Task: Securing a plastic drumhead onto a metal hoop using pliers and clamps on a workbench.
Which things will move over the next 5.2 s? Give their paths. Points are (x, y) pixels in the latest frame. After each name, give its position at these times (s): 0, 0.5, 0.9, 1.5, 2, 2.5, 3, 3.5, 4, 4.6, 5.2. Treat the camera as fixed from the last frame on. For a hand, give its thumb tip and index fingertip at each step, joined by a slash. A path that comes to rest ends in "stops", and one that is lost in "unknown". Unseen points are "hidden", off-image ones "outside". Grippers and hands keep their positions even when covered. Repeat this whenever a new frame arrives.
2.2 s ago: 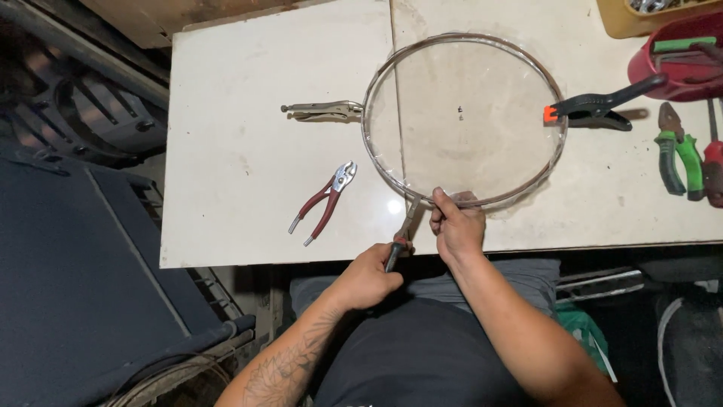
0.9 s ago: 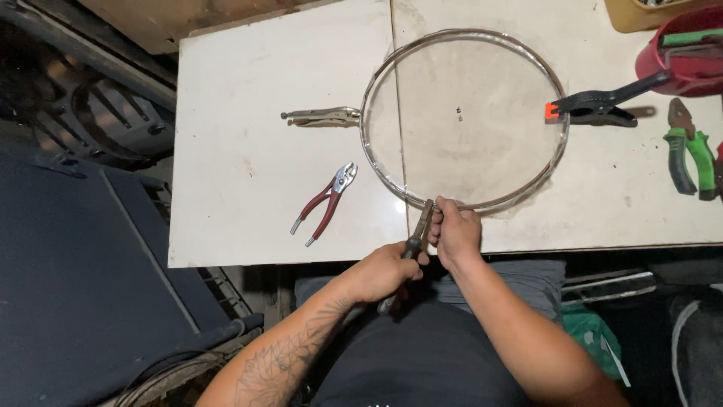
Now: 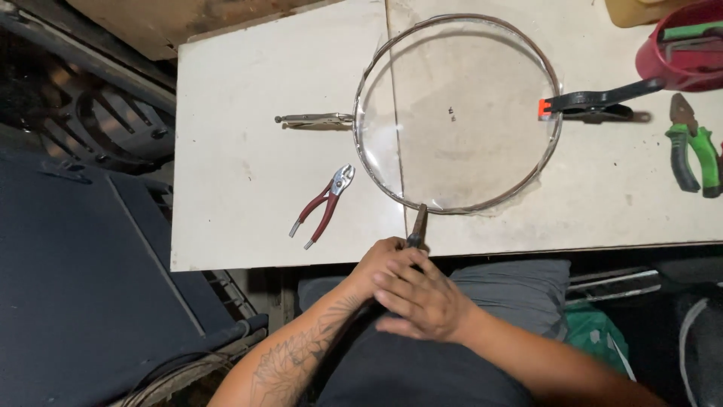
metal hoop with clear drumhead and attached clamps: (456, 113) (455, 115) (453, 118) (446, 125) (451, 131) (451, 136) (456, 135) (457, 134) (459, 137) (460, 137) (464, 135)
red and black long-nose pliers: (413, 246) (417, 240) (414, 241) (410, 244) (403, 248) (401, 252) (399, 250) (398, 245) stops
slip-joint pliers with dark red handles: (327, 199) (327, 199) (327, 199) (355, 230) (357, 236) (356, 234) (355, 226) (357, 234) stops
left hand: (425, 250)/(418, 258) (414, 230)/(415, 249) (334, 224)/(314, 202) (348, 252)/(360, 251) (344, 265)/(365, 257) (344, 263)/(356, 262) (346, 251)/(349, 256) (345, 260)/(366, 256) (341, 259)/(348, 261) (346, 266)/(369, 258) (344, 258)/(346, 260)
right hand: (373, 322)/(378, 295) (384, 308)/(383, 298) (389, 293)/(393, 295) (387, 284)/(388, 295) (378, 292)/(383, 305) (368, 301)/(377, 313) (365, 296)/(378, 308) (366, 292)/(375, 304) (361, 298)/(372, 307) (361, 294)/(377, 306) (357, 292)/(372, 303)

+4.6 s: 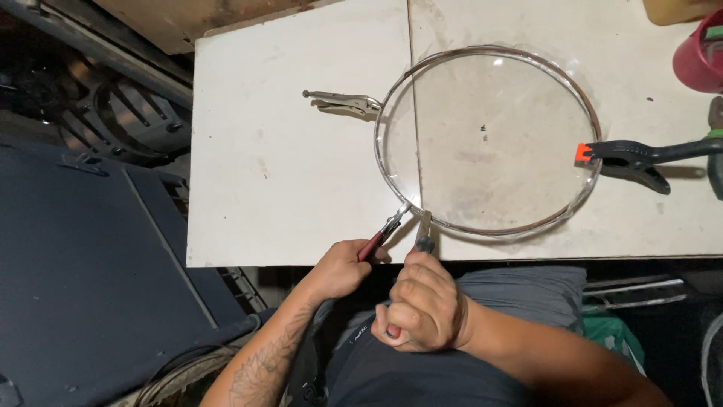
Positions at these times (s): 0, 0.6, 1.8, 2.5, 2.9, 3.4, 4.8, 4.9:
metal hoop with clear drumhead and attached clamps: (488, 140) (492, 137) (498, 136) (465, 151) (442, 147) (450, 134) (486, 127) (486, 127)
red and black long-nose pliers: (421, 251) (420, 251) (424, 246) (403, 254) (391, 250) (393, 249) (423, 272) (408, 271)
slip-joint pliers with dark red handles: (380, 237) (381, 232) (386, 230) (356, 218) (326, 212) (307, 209) (323, 206) (323, 206)
left hand: (364, 268)/(386, 260) (361, 260)/(364, 262) (368, 259)/(383, 260) (352, 244)/(355, 239) (326, 233)/(324, 220) (320, 220)/(317, 209) (429, 295)/(429, 295) (417, 296)/(421, 285)
right hand: (384, 302)/(401, 314) (380, 299)/(395, 310) (386, 296)/(400, 304) (378, 293)/(389, 313) (362, 286)/(375, 301) (370, 275)/(389, 278) (415, 315)/(417, 306) (463, 259)/(466, 248)

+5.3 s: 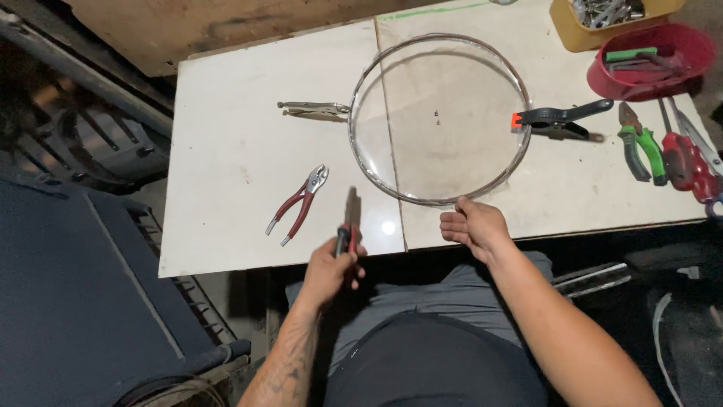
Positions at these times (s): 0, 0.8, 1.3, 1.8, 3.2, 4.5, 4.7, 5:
red and black long-nose pliers: (347, 237) (366, 251) (401, 249) (413, 241) (421, 235) (416, 243) (414, 245) (411, 241)
left hand: (358, 256)/(358, 245) (373, 275)/(377, 270) (409, 278)/(409, 261) (424, 273)/(421, 255) (432, 263)/(429, 247) (421, 274)/(418, 271) (424, 279)/(421, 280) (420, 268)/(418, 269)
right hand: (461, 198)/(455, 208) (436, 190)/(446, 189) (434, 188)/(443, 193) (428, 182)/(444, 187) (428, 182)/(444, 187) (435, 184)/(447, 190) stops

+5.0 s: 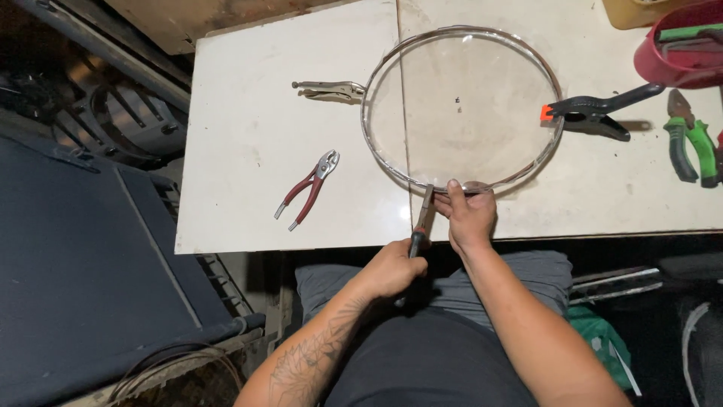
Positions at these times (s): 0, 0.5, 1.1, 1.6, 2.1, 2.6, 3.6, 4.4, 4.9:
metal hoop with clear drumhead and attached clamps: (462, 110) (462, 108) (463, 109) (462, 107) (462, 109) (460, 107) (457, 95) (446, 74) (450, 98)
red and black long-nose pliers: (418, 236) (419, 235) (419, 233) (419, 231) (415, 234) (423, 228) (421, 207) (403, 189) (400, 192)
slip-joint pliers with dark red handles: (312, 183) (312, 183) (312, 183) (312, 183) (312, 183) (312, 183) (357, 224) (364, 199) (362, 195)
left hand: (425, 266)/(425, 266) (421, 269)/(420, 265) (424, 265)/(422, 262) (432, 250)/(430, 257) (427, 241)/(411, 229) (421, 218)/(402, 254) (367, 249)/(368, 243) (349, 241)/(375, 215) (354, 231)/(374, 209)
right hand: (454, 178)/(464, 184) (452, 178)/(463, 185) (453, 180)/(463, 184) (454, 179)/(465, 184) (404, 319)/(430, 265) (390, 280)/(398, 279) (389, 255)/(402, 260) (371, 243)/(389, 250) (368, 243)/(387, 252)

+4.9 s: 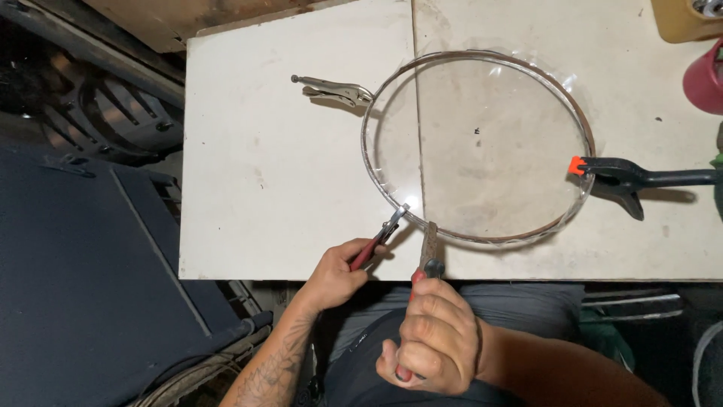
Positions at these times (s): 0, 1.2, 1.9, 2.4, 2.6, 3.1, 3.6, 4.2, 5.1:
metal hoop with clear drumhead and attached clamps: (478, 146) (486, 146) (489, 144) (490, 147) (488, 147) (494, 149) (490, 144) (494, 147) (496, 150)
slip-joint pliers with dark red handles: (376, 242) (371, 231) (380, 237) (376, 240) (376, 242) (387, 248) (383, 244) (389, 251) (374, 240)
left hand: (366, 273)/(387, 249) (356, 264)/(380, 253) (364, 262)/(384, 254) (355, 264)/(354, 262) (354, 266)/(355, 266) (368, 276)/(392, 266) (359, 270)/(360, 267) (370, 279)/(380, 277) (362, 267)/(372, 263)
right hand: (390, 339)/(412, 355) (387, 325)/(405, 338) (390, 331)/(411, 347) (388, 321)/(410, 336) (385, 323)/(410, 335) (392, 323)/(414, 334) (384, 316)/(404, 330) (386, 315)/(405, 328) (394, 329)/(417, 339)

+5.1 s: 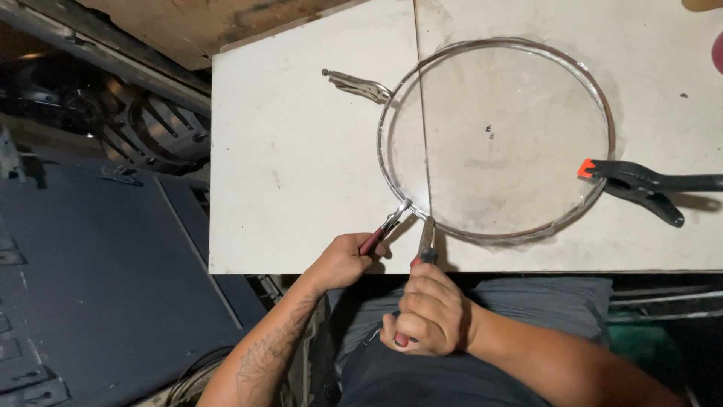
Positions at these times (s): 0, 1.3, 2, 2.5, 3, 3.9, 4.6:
metal hoop with clear drumhead and attached clamps: (496, 139) (515, 161) (513, 162) (502, 138) (489, 126) (484, 118) (482, 114)
red and black long-nose pliers: (423, 263) (455, 299) (452, 293) (434, 255) (418, 255) (405, 245) (413, 246)
slip-joint pliers with dark red handles: (380, 234) (368, 222) (366, 217) (340, 200) stops
left hand: (371, 261)/(381, 257) (352, 249)/(377, 246) (357, 235)/(354, 240) (339, 223)/(331, 211) (404, 236)/(416, 248) (407, 259)/(416, 246) (424, 279)/(432, 262)
right hand: (388, 316)/(411, 326) (433, 363)/(467, 367) (424, 353)/(461, 357) (398, 298)/(423, 310) (384, 295)/(397, 297) (457, 223)/(474, 204) (459, 197)/(469, 200)

